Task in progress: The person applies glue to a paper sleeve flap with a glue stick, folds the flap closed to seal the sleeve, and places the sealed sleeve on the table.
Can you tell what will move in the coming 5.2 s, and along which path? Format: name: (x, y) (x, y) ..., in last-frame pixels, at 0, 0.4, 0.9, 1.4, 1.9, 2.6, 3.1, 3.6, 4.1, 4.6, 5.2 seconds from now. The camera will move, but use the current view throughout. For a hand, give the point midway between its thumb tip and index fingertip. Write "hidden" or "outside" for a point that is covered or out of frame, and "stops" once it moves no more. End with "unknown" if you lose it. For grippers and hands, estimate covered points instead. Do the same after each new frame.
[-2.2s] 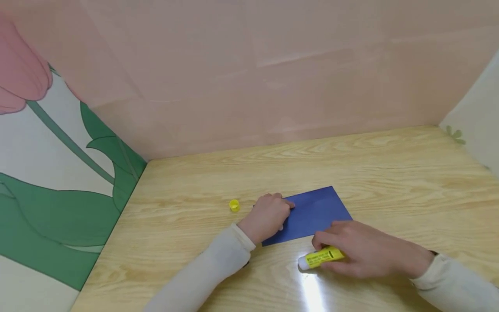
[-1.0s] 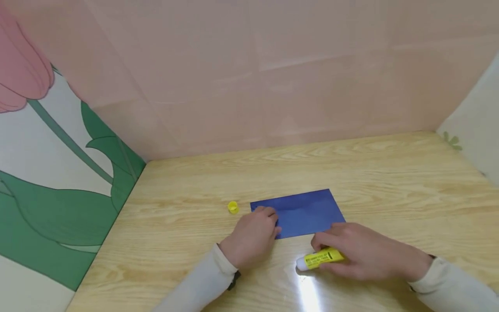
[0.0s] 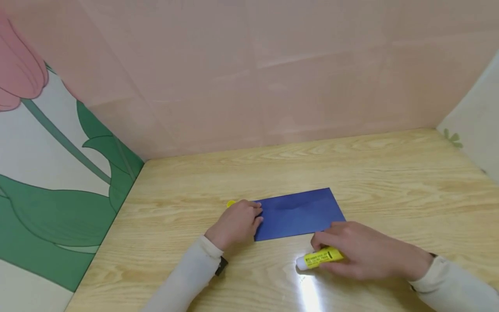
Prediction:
blue paper sleeve: (295, 213) (295, 213) (295, 213) (295, 213) (295, 213) (295, 213) (295, 213) (295, 214) (295, 215) (292, 209) (284, 190)
left hand: (272, 215) (279, 214) (278, 218) (277, 217) (290, 219) (284, 218) (294, 216) (298, 220) (294, 246) (290, 238) (279, 215)

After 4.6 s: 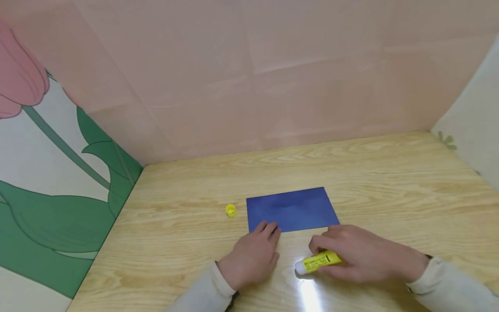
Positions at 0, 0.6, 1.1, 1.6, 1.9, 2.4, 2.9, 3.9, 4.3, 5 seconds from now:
blue paper sleeve: (290, 211) (282, 193) stops
yellow glue stick: (318, 262) (318, 261) (318, 261) (314, 246) (303, 226) (288, 217) (286, 218) (282, 214) stops
left hand: (289, 241) (278, 218) (279, 219) (280, 216) (287, 219) (292, 218) (292, 222) (287, 217) stops
right hand: (328, 265) (327, 265) (327, 265) (321, 249) (313, 229) (298, 220) (297, 222) (304, 213) stops

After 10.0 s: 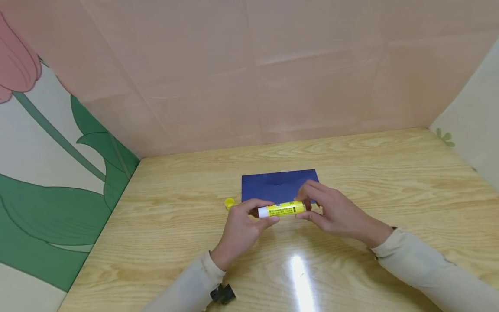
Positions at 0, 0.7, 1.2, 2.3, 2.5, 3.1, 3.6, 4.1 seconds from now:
right hand: (307, 213) (306, 206) (307, 211) (306, 211) (307, 212) (300, 213) (297, 219) unknown

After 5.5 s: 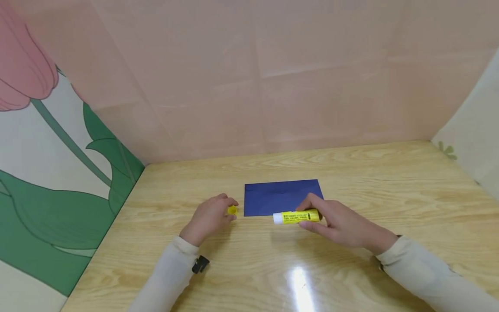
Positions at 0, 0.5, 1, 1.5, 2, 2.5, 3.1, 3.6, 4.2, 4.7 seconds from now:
yellow glue stick cap: (232, 211) (232, 213) (234, 215) (236, 217) (244, 210) (256, 213) (266, 220) stops
left hand: (246, 213) (242, 215) (243, 216) (248, 218) (256, 213) (270, 219) (280, 224) (282, 224) stops

